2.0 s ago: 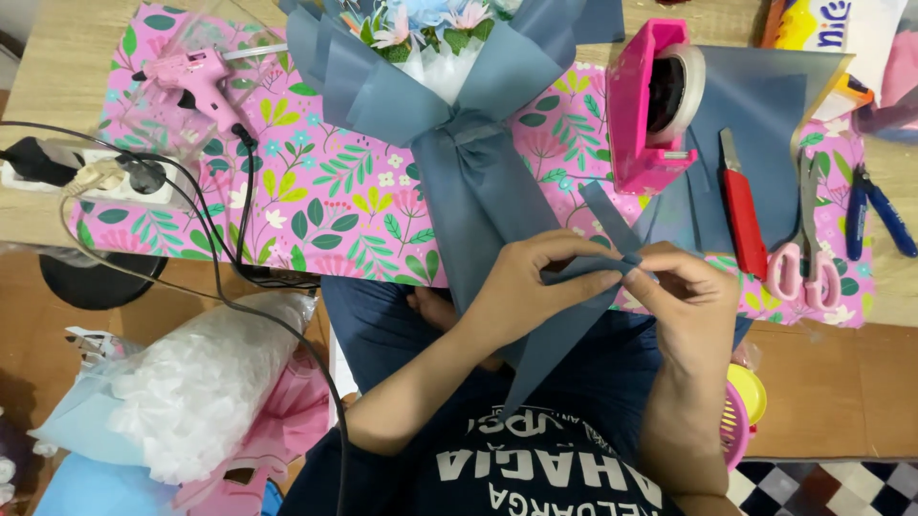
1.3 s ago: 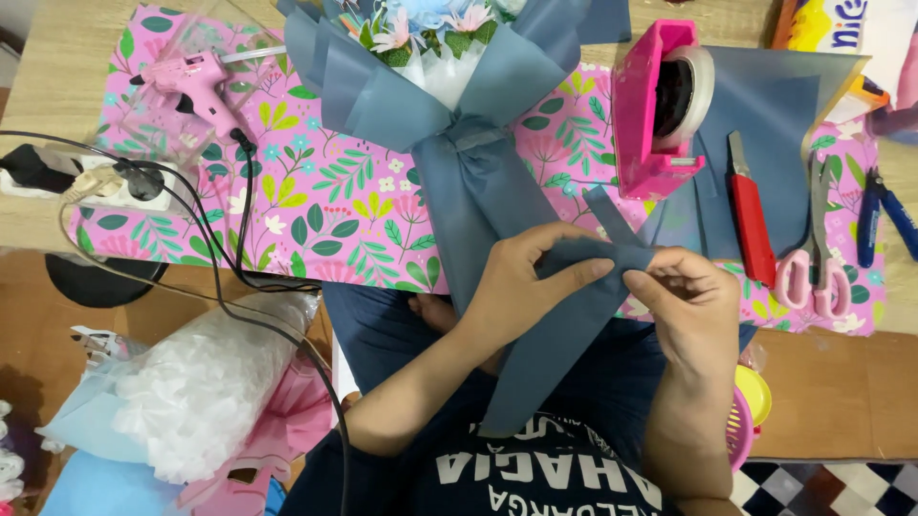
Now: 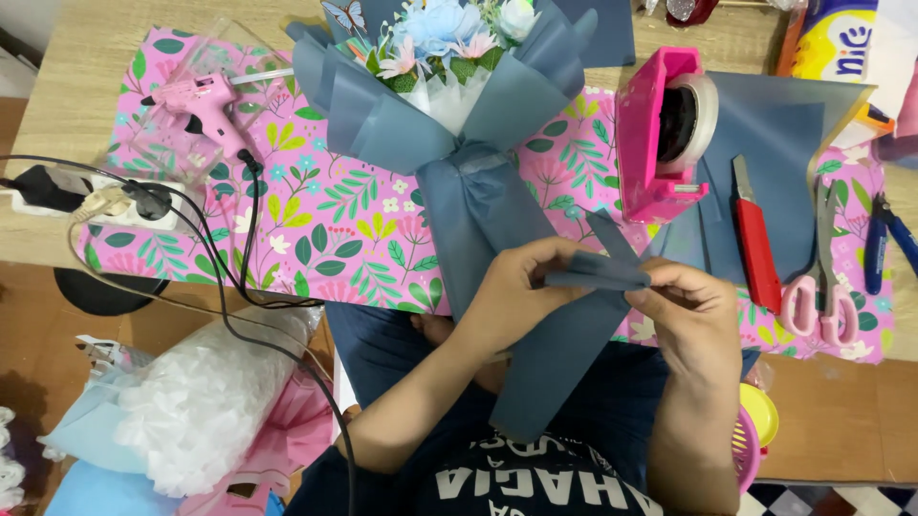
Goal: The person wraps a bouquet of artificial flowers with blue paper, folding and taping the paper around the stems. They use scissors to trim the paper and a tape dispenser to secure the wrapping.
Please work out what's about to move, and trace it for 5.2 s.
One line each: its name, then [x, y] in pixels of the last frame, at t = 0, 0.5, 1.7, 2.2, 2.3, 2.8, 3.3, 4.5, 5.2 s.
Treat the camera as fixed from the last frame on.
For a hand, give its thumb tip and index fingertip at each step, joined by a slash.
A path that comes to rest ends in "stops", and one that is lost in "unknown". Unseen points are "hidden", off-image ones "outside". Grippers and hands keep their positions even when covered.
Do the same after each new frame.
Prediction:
folded blue wrapping paper piece: [562, 348] [562, 342] [536, 353] [548, 335] [547, 337] [538, 340] [539, 351] [531, 369] [513, 352]
left hand: [596, 285]/[603, 259] [605, 278]/[609, 264] [610, 281]/[606, 265] [592, 289]/[567, 251] [586, 297]/[560, 243] [591, 313]/[556, 198] [586, 300]/[582, 249] [603, 309]/[601, 287] [561, 299]/[561, 268]
right hand: [621, 294]/[634, 289] [623, 294]/[628, 286] [611, 297]/[629, 287] [645, 262]/[657, 269] [643, 262]/[658, 272] [636, 263]/[653, 272] [614, 286]/[626, 289] [605, 299]/[617, 297] [576, 300]/[583, 297]

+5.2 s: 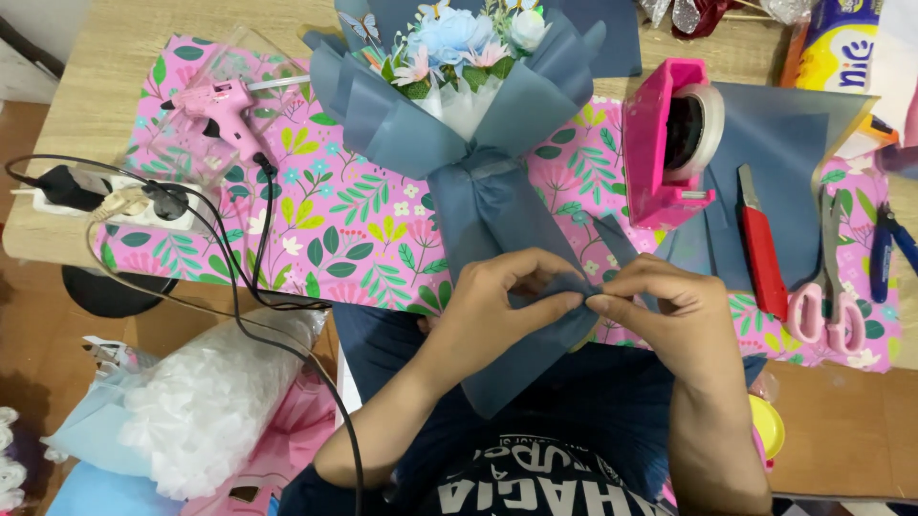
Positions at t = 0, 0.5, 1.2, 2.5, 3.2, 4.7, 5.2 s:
folded blue wrapping paper piece: [528, 354] [494, 319] [465, 268] [464, 268] [467, 247] [459, 264] [457, 267]
left hand: [577, 301]/[576, 271] [522, 237]/[507, 199] [453, 196]/[435, 175] [492, 362]/[486, 341] [420, 385]/[373, 283] [469, 352]/[437, 312] [433, 348]/[424, 305]
right hand: [589, 303]/[597, 300] [526, 225]/[527, 219] [474, 148]/[484, 153] [471, 145]/[488, 159] [499, 129]/[506, 134] [467, 145]/[486, 157] [461, 143]/[491, 160]

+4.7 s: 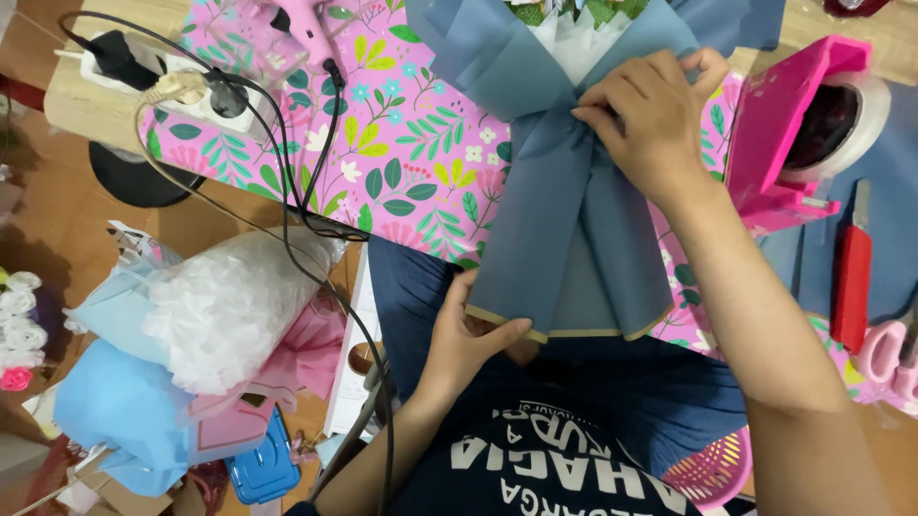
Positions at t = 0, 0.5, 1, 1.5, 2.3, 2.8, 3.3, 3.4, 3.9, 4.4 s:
folded blue wrapping paper piece: [534, 226] [534, 230] [535, 246] [552, 312] [547, 333] [558, 337] [562, 346] [562, 341] [571, 336] [570, 334]
left hand: [527, 322]/[496, 272] [494, 311]/[485, 263] [587, 203]/[558, 130] [597, 271]/[593, 245] [602, 272]/[594, 258] [619, 282]/[625, 261] [637, 283]/[641, 266] [637, 280]/[641, 263] [628, 271]/[628, 260] [628, 260]/[624, 257]
right hand: [574, 93]/[594, 112] [570, 89]/[599, 116] [603, 154]/[618, 158] [636, 271]/[641, 258] [616, 279]/[623, 261] [623, 276]/[635, 264] [628, 273]/[647, 257] [631, 270]/[646, 254] [642, 273]/[651, 262] [650, 270]/[660, 263]

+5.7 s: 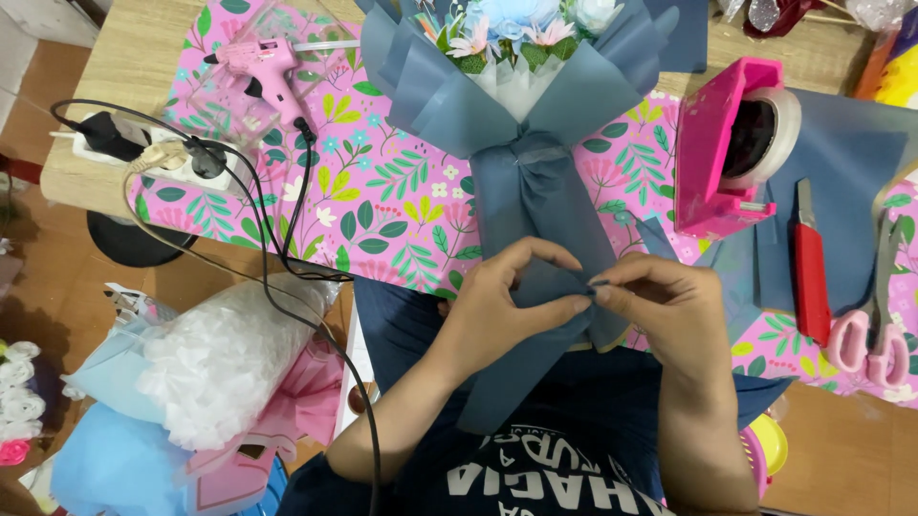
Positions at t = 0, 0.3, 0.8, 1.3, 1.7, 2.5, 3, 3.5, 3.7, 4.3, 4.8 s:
folded blue wrapping paper piece: [524, 358] [517, 366] [518, 361] [532, 320] [531, 322] [533, 331] [518, 356] [515, 368] [509, 375] [506, 373] [502, 256]
left hand: [581, 306]/[577, 265] [583, 304]/[579, 279] [580, 301]/[567, 257] [562, 325]/[534, 304] [571, 334]/[563, 319] [458, 301]/[456, 260] [555, 306]/[559, 289] [568, 307]/[565, 268] [575, 306]/[574, 279] [561, 300]/[566, 286] [522, 144]/[503, 118]
right hand: [590, 293]/[597, 284] [590, 293]/[597, 287] [592, 284]/[599, 280] [617, 257]/[627, 265] [612, 262]/[622, 270] [603, 269]/[619, 269] [569, 298]/[576, 295] [574, 301]/[581, 302] [573, 299]/[578, 302] [574, 297]/[569, 295] [535, 136]/[545, 143]

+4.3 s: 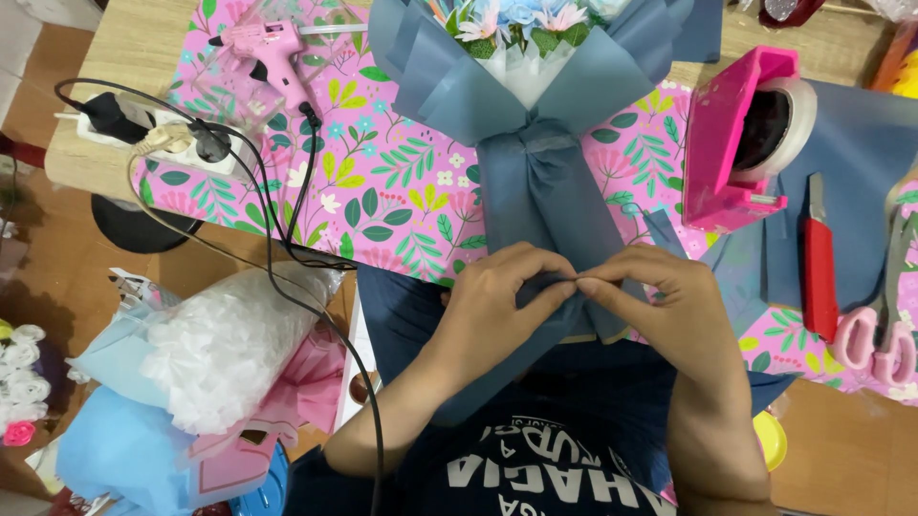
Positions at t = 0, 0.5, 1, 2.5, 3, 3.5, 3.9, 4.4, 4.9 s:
folded blue wrapping paper piece: [514, 358] [511, 243] [518, 249] [512, 247] [520, 268] [512, 269] [506, 269] [505, 268] [494, 275]
left hand: [571, 286]/[576, 272] [534, 128]/[515, 101] [517, 131]/[492, 107] [478, 224]/[460, 210] [568, 197]/[546, 164] [563, 199]/[551, 156] [560, 202]/[550, 153] [567, 210]/[544, 151] [532, 191]/[538, 156]
right hand: [584, 284]/[579, 282] [548, 121]/[557, 128] [538, 123]/[558, 130] [543, 123]/[564, 136] [543, 128]/[564, 141] [547, 129]/[566, 142] [546, 129]/[559, 142] [546, 133]/[565, 144] [481, 374]/[509, 341]

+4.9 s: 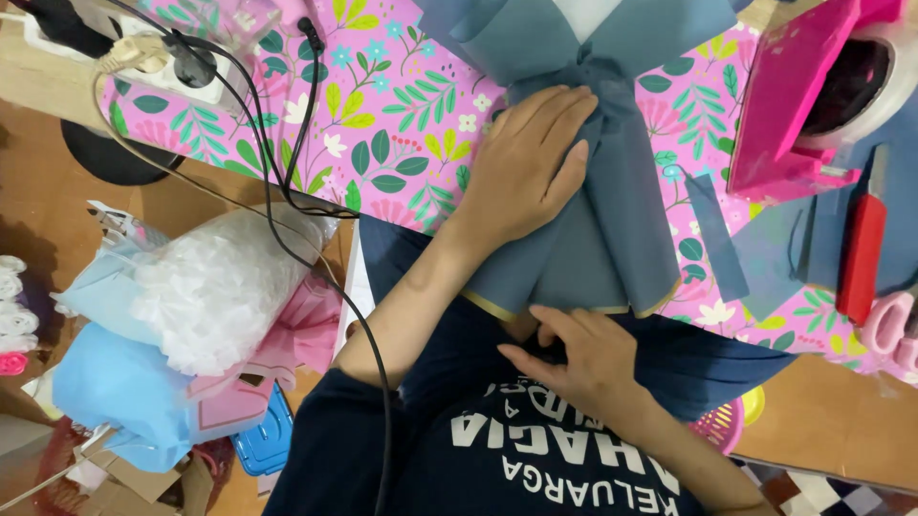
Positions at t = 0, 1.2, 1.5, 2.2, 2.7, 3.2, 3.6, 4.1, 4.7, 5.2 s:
folded blue wrapping paper piece: [528, 241] [543, 249] [545, 252] [542, 249] [548, 244] [554, 238] [541, 237] [539, 243] [550, 232] [555, 231]
left hand: [583, 145]/[594, 102] [620, 142]/[598, 122] [621, 137]/[600, 121] [618, 135]/[609, 112] [613, 128]/[614, 100] [600, 137]/[599, 102] [584, 138]/[593, 101] [585, 133]/[595, 100] [608, 136]/[598, 106] [621, 149]/[590, 85]
right hand: [503, 345]/[536, 312] [580, 363]/[587, 357] [629, 322]/[644, 310] [617, 362]/[604, 339] [531, 311]/[535, 309] [528, 322]/[532, 305] [571, 364]/[565, 338] [529, 313]/[532, 299] [550, 310]/[546, 306] [912, 196]/outside

